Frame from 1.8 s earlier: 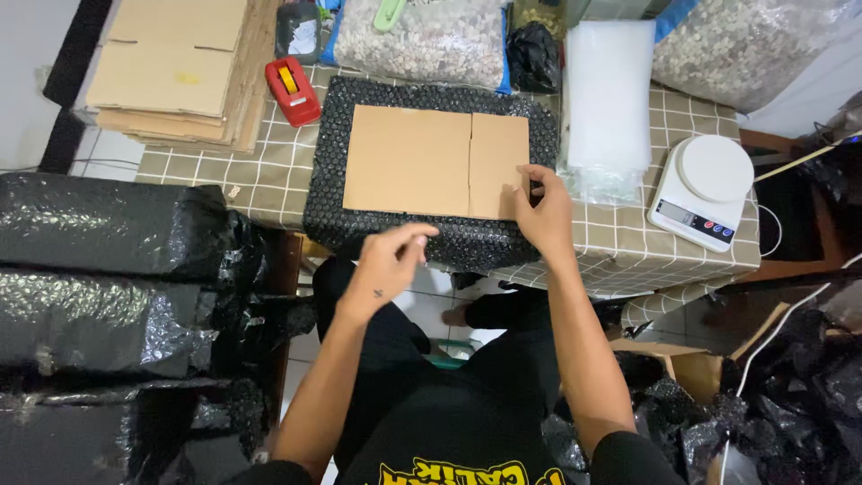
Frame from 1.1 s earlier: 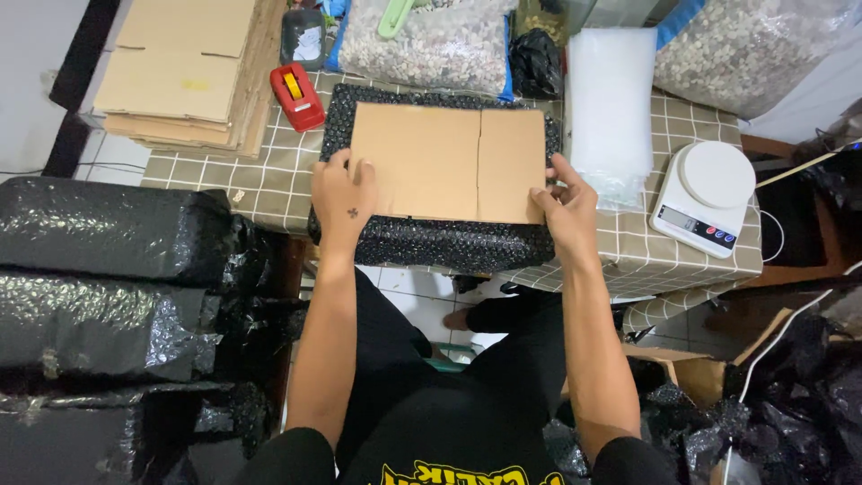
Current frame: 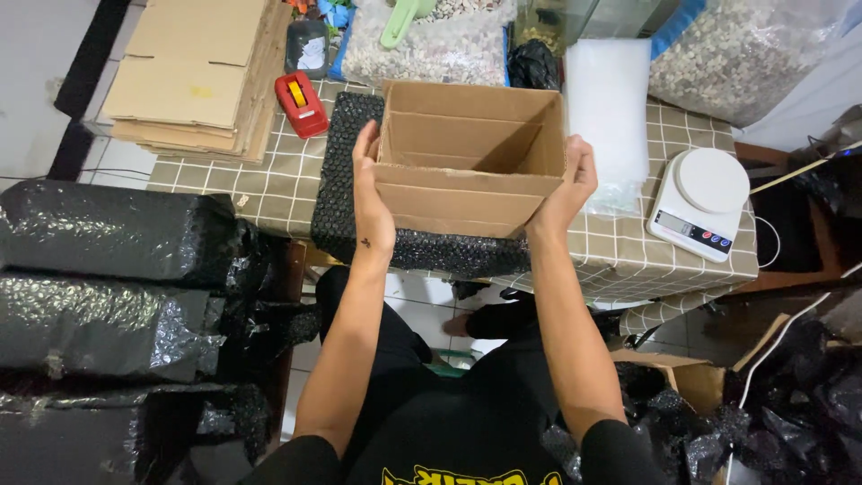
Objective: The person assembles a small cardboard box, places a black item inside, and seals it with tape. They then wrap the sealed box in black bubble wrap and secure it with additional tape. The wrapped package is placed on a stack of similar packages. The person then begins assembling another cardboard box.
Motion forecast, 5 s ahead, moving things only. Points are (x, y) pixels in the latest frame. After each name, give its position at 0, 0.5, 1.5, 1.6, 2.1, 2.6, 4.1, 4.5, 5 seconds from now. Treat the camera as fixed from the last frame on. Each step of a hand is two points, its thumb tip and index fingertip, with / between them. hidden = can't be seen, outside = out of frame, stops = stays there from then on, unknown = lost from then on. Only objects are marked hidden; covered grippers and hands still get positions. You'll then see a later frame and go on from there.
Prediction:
small brown cardboard box: (470, 159) (460, 160) (458, 166) (458, 167) (453, 166) (444, 166) stops
left hand: (369, 159)/(374, 121) (363, 167)/(408, 137) (402, 152)/(417, 127) (403, 153)/(419, 133) (404, 159)/(399, 113) (325, 129)/(323, 102) (298, 108)/(302, 117) (299, 106)/(296, 110) (305, 124)/(308, 131)
right hand: (577, 140)/(559, 153) (577, 188)/(508, 138) (515, 167)/(496, 144) (510, 169)/(496, 148) (451, 181)/(454, 137) (436, 195)/(447, 135) stops

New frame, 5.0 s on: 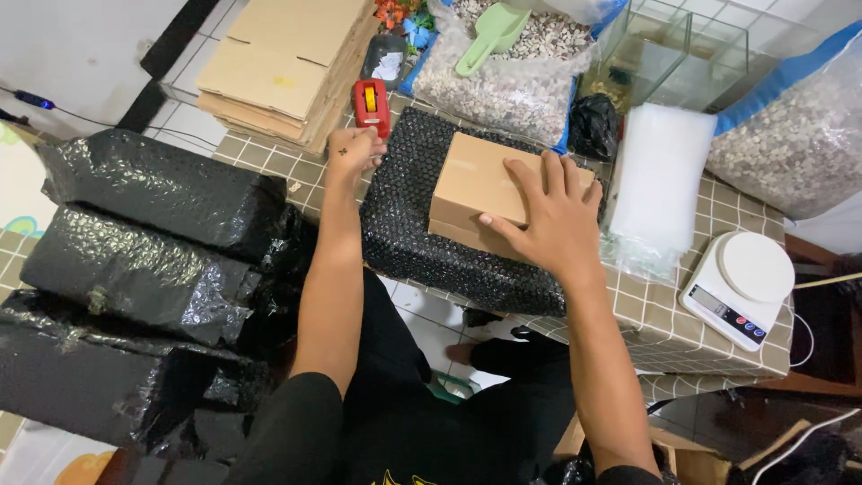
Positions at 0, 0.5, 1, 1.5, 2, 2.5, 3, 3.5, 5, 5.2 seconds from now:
strip of clear tape: hidden hidden (451, 144) (457, 143) (456, 152) (447, 159) (450, 162) (450, 161) (468, 164) (468, 164)
left hand: (371, 127)/(372, 134) (378, 146)/(384, 144) (429, 149)/(456, 125) (442, 151)/(462, 126) (445, 158)/(457, 131) (433, 136)/(432, 150) (442, 151)/(435, 173) (441, 152)/(434, 177) (459, 184)/(457, 160) (455, 187)/(455, 159)
right hand: (485, 218)/(508, 166) (495, 206)/(518, 163) (508, 194)/(525, 163) stops

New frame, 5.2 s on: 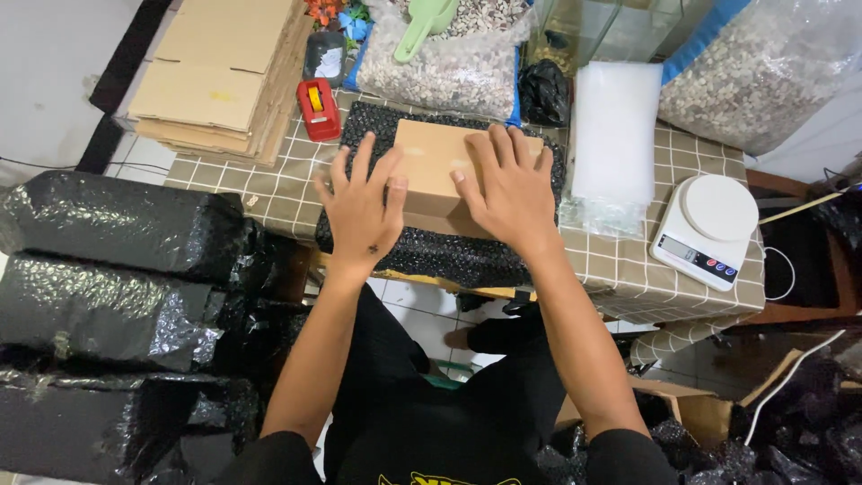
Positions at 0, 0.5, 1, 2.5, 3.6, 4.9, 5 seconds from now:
small brown cardboard box: (465, 178) (469, 181) (474, 110) (457, 123) stops
black plastic-wrapped item: (543, 92) (543, 92) (543, 92) (543, 92) (542, 83) (460, 120) (460, 120)
left hand: (401, 176)/(399, 149) (402, 164)/(392, 149) (380, 138)/(381, 146) (408, 169)/(390, 128) (393, 175)/(378, 134) (392, 179)/(373, 135) (392, 176)/(369, 133)
right hand: (457, 174)/(470, 140) (546, 156)/(553, 148) (601, 160)/(586, 137) (501, 191)/(514, 168) (546, 110)/(553, 95) (471, 72)/(461, 66) (463, 89)/(458, 95)

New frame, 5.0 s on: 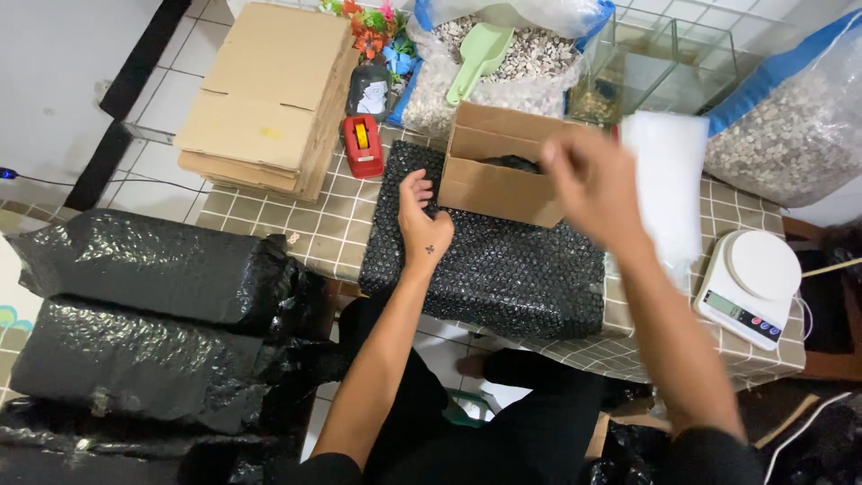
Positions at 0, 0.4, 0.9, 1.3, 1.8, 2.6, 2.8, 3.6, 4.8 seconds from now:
small blue artificial flower: hidden hidden (397, 66) (408, 57) (541, 162) hidden hidden hidden hidden
left hand: (441, 215)/(423, 172) (402, 151)/(391, 135) (387, 90)/(386, 84) (396, 45)/(397, 51) (509, 132)/(514, 143) (484, 154)/(466, 116) (475, 156)/(467, 84) (455, 153)/(469, 120) (392, 143)/(394, 120)
right hand: (544, 149)/(538, 154) (479, 270)/(476, 251) (480, 272)/(480, 250) (485, 272)/(486, 251) (488, 272)/(487, 249) (556, 182)/(581, 154) (560, 172)/(604, 117) (522, 184)/(530, 151) (530, 168)/(537, 143)

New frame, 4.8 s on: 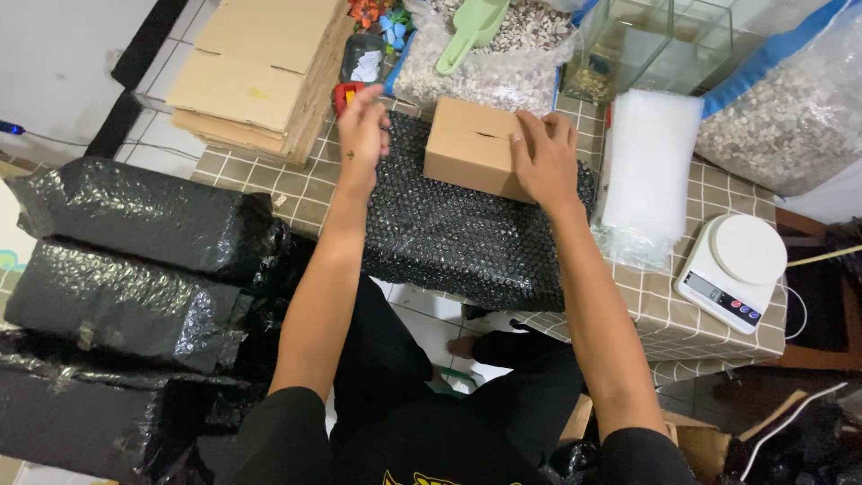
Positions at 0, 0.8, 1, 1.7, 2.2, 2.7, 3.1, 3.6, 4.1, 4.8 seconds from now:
left hand: (380, 109)/(383, 87) (351, 111)/(348, 115) (354, 116)/(350, 120) (359, 149)/(365, 147) (422, 103)/(456, 87) (456, 94)/(456, 96) (422, 103)/(459, 89) (437, 110)/(462, 86) (434, 113)/(457, 86) (435, 115)/(443, 73)

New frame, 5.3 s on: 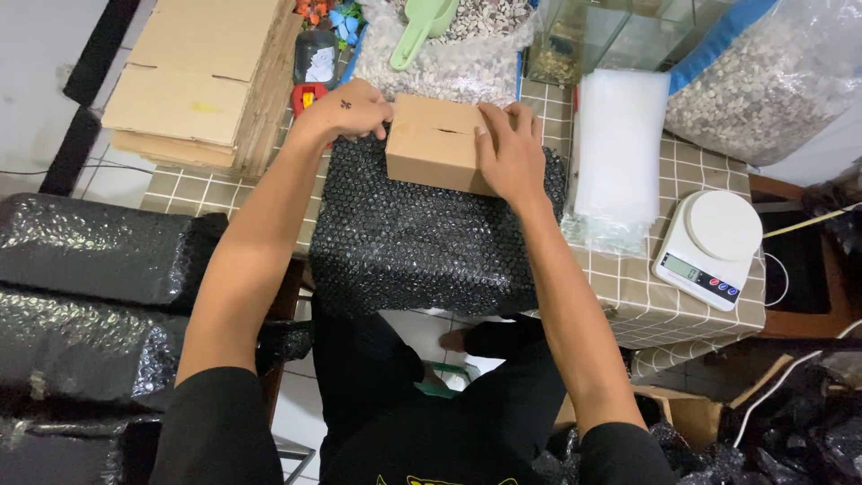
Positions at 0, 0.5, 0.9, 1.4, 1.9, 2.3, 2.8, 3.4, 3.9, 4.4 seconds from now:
left hand: (388, 112)/(382, 131) (389, 108)/(381, 123) (393, 115)/(378, 125) (392, 121)/(377, 127) (405, 126)/(391, 136) (391, 113)/(385, 121) (397, 138)/(394, 110) (401, 143)/(390, 120) (383, 134)/(372, 107) (430, 162)/(419, 106)
right hand: (480, 131)/(483, 106) (481, 132)/(484, 106) (481, 132)/(483, 106) (482, 131)/(484, 106) (480, 132)/(481, 111) (480, 133)/(481, 111) (481, 133)/(481, 110) (489, 132)/(480, 107) (558, 116)/(555, 96) (492, 136)/(502, 134)

